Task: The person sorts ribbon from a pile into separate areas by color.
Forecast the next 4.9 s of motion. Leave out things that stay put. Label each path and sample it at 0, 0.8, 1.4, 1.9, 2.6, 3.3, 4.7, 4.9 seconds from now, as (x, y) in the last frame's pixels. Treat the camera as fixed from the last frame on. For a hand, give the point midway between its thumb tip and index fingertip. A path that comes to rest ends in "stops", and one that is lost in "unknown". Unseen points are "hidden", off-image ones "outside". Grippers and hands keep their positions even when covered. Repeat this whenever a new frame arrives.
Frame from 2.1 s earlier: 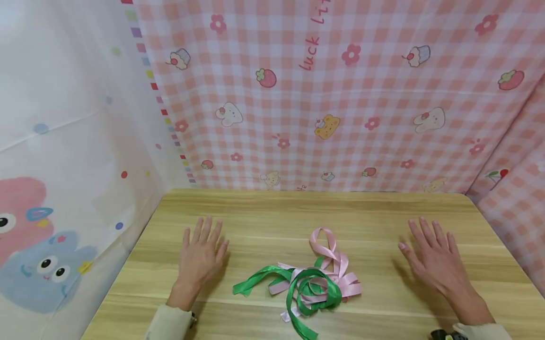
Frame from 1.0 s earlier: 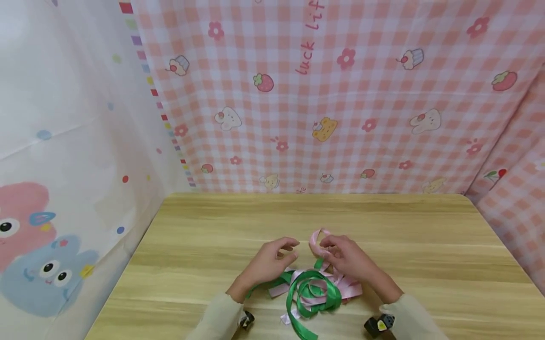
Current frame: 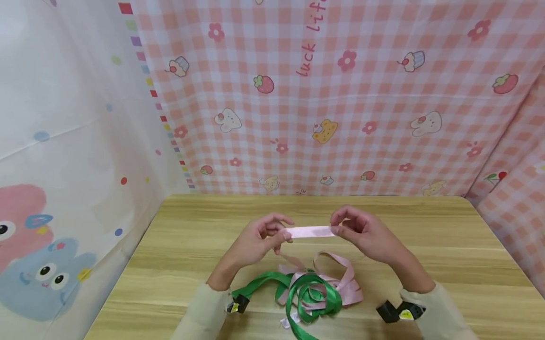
pink satin ribbon: (309, 231) (312, 238) (312, 248) (310, 231) (312, 215) stops
pink satin ribbon: (345, 263) (345, 263) (345, 263) (345, 263) (345, 263) (345, 263) (336, 253) (335, 243)
left hand: (289, 228) (228, 229) (211, 233) (214, 222) (219, 207) (216, 206) (324, 245) (312, 235)
right hand: (329, 227) (388, 229) (405, 242) (400, 227) (398, 210) (399, 208) (340, 241) (355, 231)

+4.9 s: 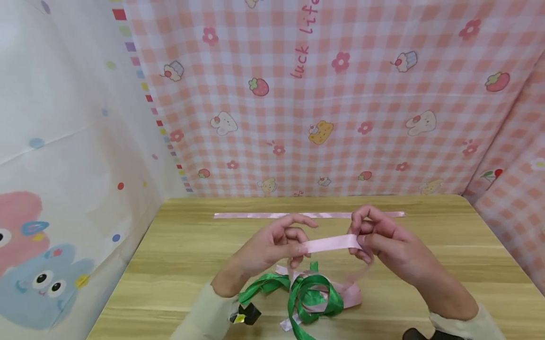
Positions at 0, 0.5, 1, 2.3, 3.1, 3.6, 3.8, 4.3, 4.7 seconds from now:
pink satin ribbon: (332, 244) (319, 244) (317, 239) (311, 251) (309, 234) (309, 220) stops
left hand: (309, 236) (250, 229) (214, 223) (203, 237) (209, 227) (213, 218) stops
right hand: (351, 231) (377, 234) (376, 239) (417, 251) (404, 229) (401, 216) stops

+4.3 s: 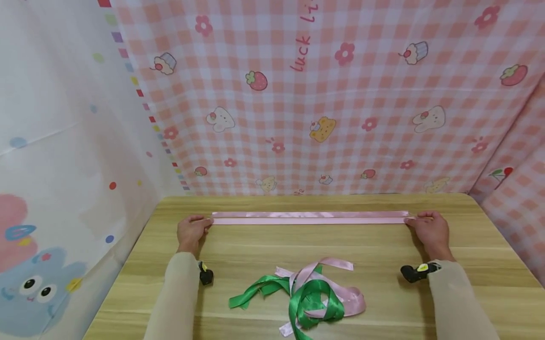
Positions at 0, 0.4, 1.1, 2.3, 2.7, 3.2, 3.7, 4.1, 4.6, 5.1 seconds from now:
pink satin ribbon: (354, 299) (354, 299) (354, 299) (354, 299) (316, 266) (319, 260) (326, 234) (326, 226) (320, 235) (314, 243)
left hand: (212, 217) (211, 216) (208, 218) (305, 259) (307, 258) (312, 247) (286, 228) (255, 224) (220, 229) (203, 231)
right hand: (403, 216) (402, 216) (404, 221) (309, 256) (313, 256) (319, 251) (367, 220) (414, 210) (426, 220) (421, 239)

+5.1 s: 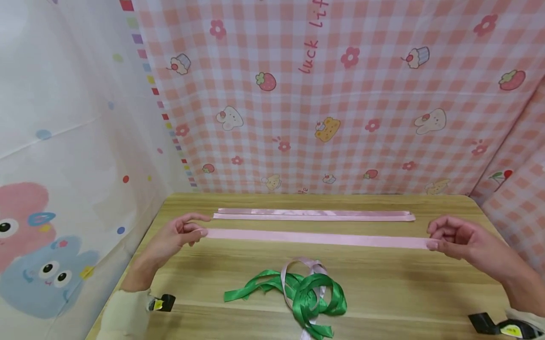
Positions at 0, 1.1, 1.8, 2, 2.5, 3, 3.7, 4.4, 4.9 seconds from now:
pink satin ribbon: (318, 238) (315, 242) (314, 228) (314, 224) stops
left hand: (211, 224) (205, 229) (213, 219) (214, 215) (215, 215) (215, 215) (210, 213) (248, 231) (284, 248)
right hand: (421, 235) (420, 239) (408, 222) (409, 219) (411, 218) (411, 219) (414, 219) (348, 233) (302, 252)

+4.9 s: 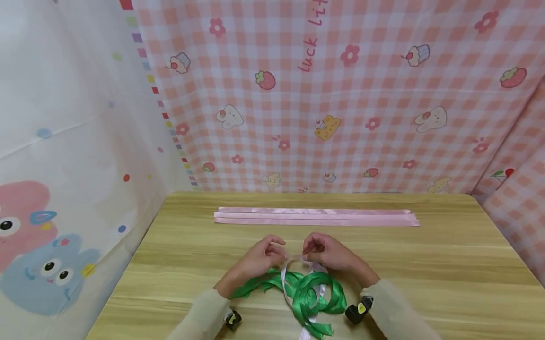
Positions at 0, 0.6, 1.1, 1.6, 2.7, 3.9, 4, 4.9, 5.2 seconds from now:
pink satin ribbon: (297, 258) (296, 264) (294, 250) (303, 239) (304, 235) (319, 240) (319, 241) (319, 247) (319, 246)
left hand: (283, 247) (289, 256) (293, 240) (287, 227) (236, 216) (207, 230) stops
right hand: (302, 250) (302, 255) (303, 250) (315, 232) (377, 220) (433, 228) (435, 228) (437, 243) (428, 241)

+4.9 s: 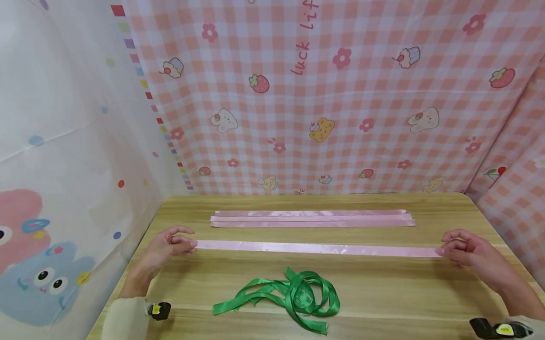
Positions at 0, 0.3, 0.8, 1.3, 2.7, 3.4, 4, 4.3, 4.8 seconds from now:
pink satin ribbon: (316, 248) (316, 247) (315, 235) (310, 229) stops
left hand: (197, 235) (202, 234) (208, 227) (208, 221) (208, 222) (210, 224) (276, 243) (298, 254) (303, 272)
right hand: (433, 242) (423, 240) (415, 227) (406, 223) (409, 219) (393, 222) (323, 254) (312, 264) (311, 274)

